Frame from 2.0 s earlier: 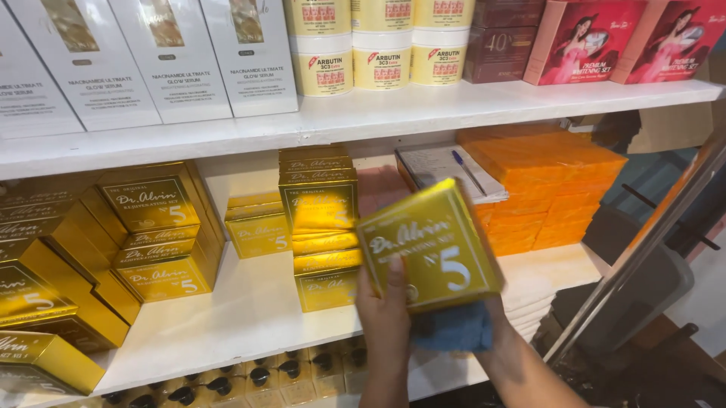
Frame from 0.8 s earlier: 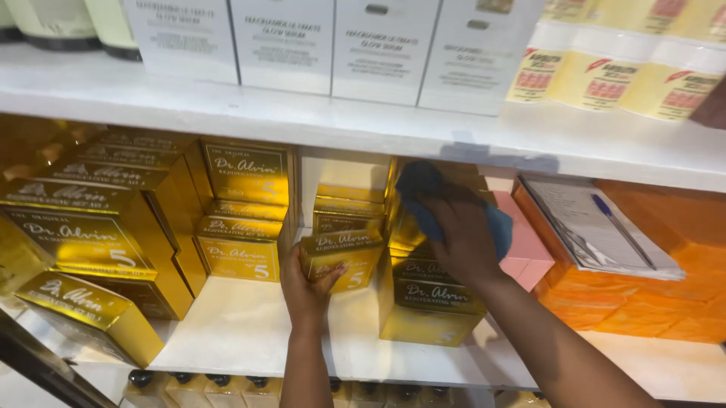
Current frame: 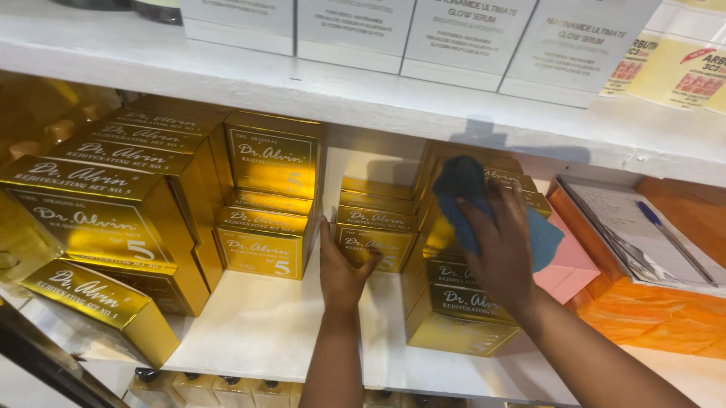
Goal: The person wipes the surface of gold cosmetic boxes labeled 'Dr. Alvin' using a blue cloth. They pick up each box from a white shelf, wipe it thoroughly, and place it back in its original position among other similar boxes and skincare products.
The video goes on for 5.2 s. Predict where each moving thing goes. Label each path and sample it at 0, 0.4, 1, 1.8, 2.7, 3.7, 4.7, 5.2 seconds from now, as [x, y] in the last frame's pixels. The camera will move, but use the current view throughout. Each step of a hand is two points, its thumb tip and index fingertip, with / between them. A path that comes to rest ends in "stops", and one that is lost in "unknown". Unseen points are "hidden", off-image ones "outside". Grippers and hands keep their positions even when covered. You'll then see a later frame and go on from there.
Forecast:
blue cloth: [482, 213] [343, 225] [270, 238] [352, 283] outside outside [644, 384] [597, 344]
gold Dr. Alvin box: [261, 244] [261, 244] [245, 246] [305, 289] [572, 361] [655, 320] [492, 233] [416, 260]
left hand: [382, 256]/[320, 219] [286, 252]/[254, 253] [250, 256]/[216, 253] [278, 292]/[269, 282] outside/[641, 367] outside/[721, 331] [512, 332]/[459, 261] [406, 314]/[367, 248]
right hand: [466, 238]/[461, 200] [331, 244]/[312, 207] [260, 263]/[269, 230] [327, 284]/[338, 242] outside outside [641, 370]/outside [613, 258]/[597, 213]

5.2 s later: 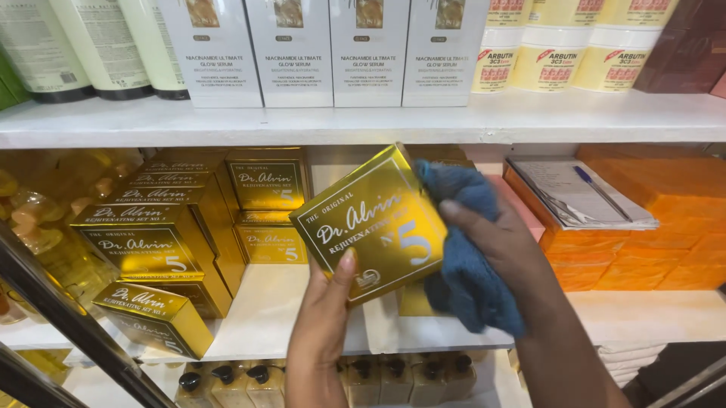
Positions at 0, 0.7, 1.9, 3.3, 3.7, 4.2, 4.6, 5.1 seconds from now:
blue cloth: [471, 249] [395, 305] [415, 228] [304, 231] [303, 250] [381, 242] [456, 199] [526, 180]
gold Dr. Alvin box: [369, 227] [318, 256] [362, 240] [346, 242] stops
gold Dr. Alvin box: [272, 240] [272, 240] [272, 240] [254, 236] [259, 234] [335, 267] [407, 236] [464, 221]
left hand: [350, 251]/[331, 222] [316, 266]/[305, 258] [367, 255]/[332, 225] [258, 254]/[237, 231] [257, 251]/[235, 236] [319, 269]/[299, 245] [387, 253]/[357, 213] [460, 264]/[418, 211]
right hand: [464, 192]/[463, 169] [402, 242]/[377, 255] [410, 229]/[413, 204] [273, 242]/[278, 215] [262, 259]/[283, 226] [355, 248]/[359, 199] [444, 223]/[442, 174] [551, 163]/[541, 144]

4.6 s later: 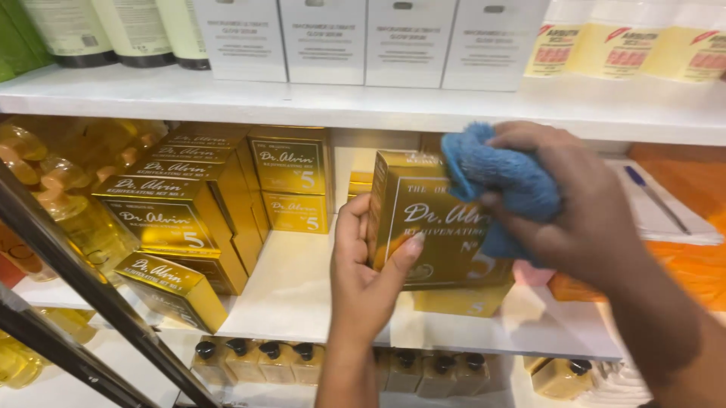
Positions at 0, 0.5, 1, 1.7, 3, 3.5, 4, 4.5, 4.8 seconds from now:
blue cloth: [499, 187] [590, 169] [596, 200] [528, 226] [441, 290] [448, 246] [428, 300] [480, 180] [482, 173]
gold Dr. Alvin box: [440, 224] [553, 208] [528, 222] [503, 182] [396, 243] [399, 287] [357, 254] [400, 178] [402, 154]
left hand: [416, 242]/[385, 195] [499, 261]/[454, 198] [477, 271]/[428, 208] [462, 269]/[452, 215] [401, 276]/[361, 260] [362, 292]/[371, 270] [331, 254]/[309, 234] [386, 171]/[358, 147] [380, 149]/[364, 127]
right hand: [483, 213]/[485, 158] [626, 149]/[614, 126] [580, 220]/[602, 179] [493, 301]/[486, 238] [418, 288]/[462, 242] [422, 260]/[419, 195] [424, 251]/[405, 251] [473, 199]/[486, 158] [479, 203]/[479, 158]

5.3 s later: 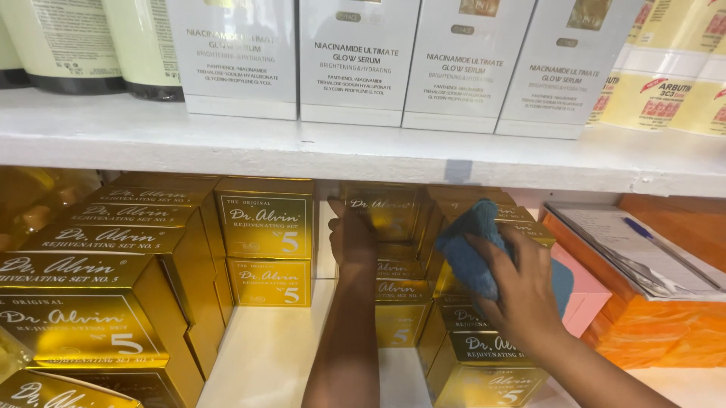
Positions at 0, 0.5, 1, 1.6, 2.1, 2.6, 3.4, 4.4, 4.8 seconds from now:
blue cloth: [476, 252] [397, 259] [253, 221] [246, 229] [241, 284] [491, 387] outside [635, 281] [617, 329]
gold Dr. Alvin box: [382, 213] [370, 210] [362, 222] stops
gold Dr. Alvin box: [267, 222] [267, 222] [209, 208] [203, 222] [190, 275] [387, 386] outside [618, 371] [556, 330]
left hand: [369, 222]/[328, 198] [350, 223]/[325, 200] [227, 299]/[206, 280] [222, 306]/[201, 283] [236, 309]/[187, 292] outside/[255, 338] outside/[710, 235] [526, 392]/[468, 287] [506, 374]/[446, 311]
right hand: [481, 295]/[475, 238] [398, 285]/[404, 230] [243, 221]/[240, 163] [249, 235]/[253, 186] [269, 279]/[248, 228] [465, 382]/[522, 297] outside [645, 301]/[653, 243] [550, 376]/[637, 318]

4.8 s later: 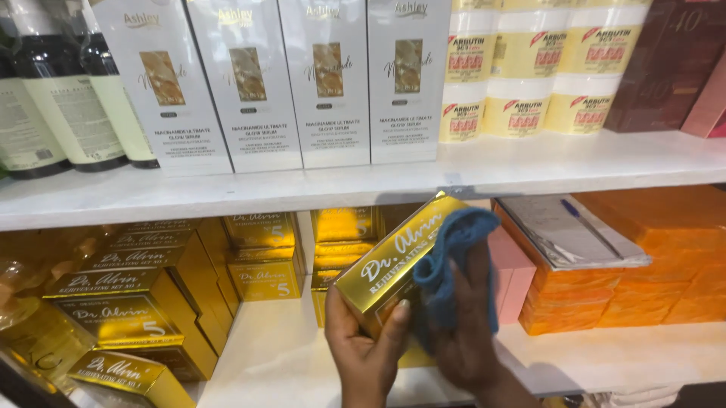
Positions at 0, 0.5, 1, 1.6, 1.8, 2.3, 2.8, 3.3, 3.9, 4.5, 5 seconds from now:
blue cloth: [456, 266] [377, 291] [403, 290] [422, 286] [400, 356] [364, 257] [406, 328] [426, 333] [487, 312] [468, 332] [480, 338]
gold Dr. Alvin box: [397, 266] [364, 264] [344, 291] [365, 297] [366, 294] [397, 328] [330, 338] [361, 319] [364, 318] [355, 314] [348, 315]
left hand: [403, 303]/[371, 269] [336, 300]/[328, 283] [295, 314]/[310, 291] [348, 316]/[321, 294] [338, 308]/[324, 292] [350, 316]/[357, 304] [312, 339]/[287, 329] [347, 327]/[305, 286] [353, 331]/[318, 288] [361, 326]/[304, 286] [416, 357]/[394, 297]
right hand: [428, 301]/[454, 257] [374, 342]/[367, 292] [398, 285]/[405, 259] [443, 253]/[414, 238] [413, 297]/[385, 289] [418, 281]/[393, 280] [412, 302]/[402, 295] [432, 310]/[431, 291] [492, 295]/[511, 286] [443, 329]/[481, 296] [460, 334]/[473, 301]

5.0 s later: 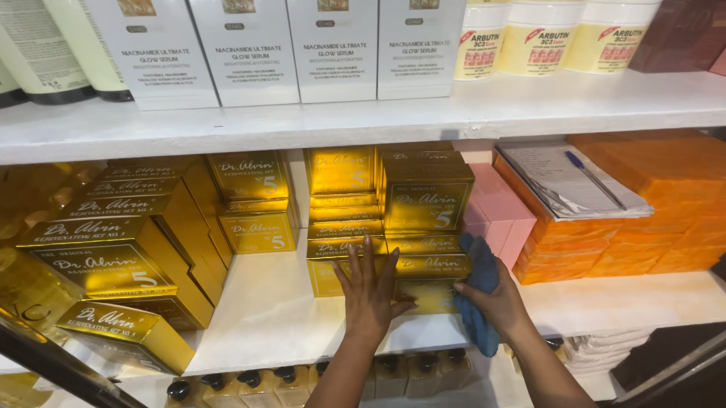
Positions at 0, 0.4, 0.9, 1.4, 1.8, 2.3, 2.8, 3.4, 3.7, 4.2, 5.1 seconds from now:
blue cloth: [479, 289] [480, 294] [486, 241] [464, 231] [469, 230] [336, 223] [253, 222] [257, 227] [259, 234] [253, 233] [517, 186]
gold Dr. Alvin box: [259, 229] [259, 229] [259, 229] [259, 229] [259, 229] [259, 229] [243, 237] [241, 244] [244, 246] [254, 244] [401, 234]
left hand: [413, 308]/[393, 249] [413, 306]/[395, 250] [439, 271]/[382, 205] [447, 238]/[386, 188] [437, 234]/[385, 187] [276, 249]/[222, 236] [240, 259]/[207, 243] [238, 261]/[205, 244] [239, 264]/[205, 246] [241, 264]/[207, 247] [353, 305]/[342, 235]
right hand: [459, 285]/[473, 253] [459, 287]/[477, 257] [478, 263]/[501, 216] [460, 226]/[474, 198] [467, 222]/[475, 196] [346, 230]/[342, 183] [250, 220]/[254, 193] [252, 231]/[248, 203] [255, 238]/[255, 208] [247, 226]/[255, 197] [496, 190]/[476, 128]

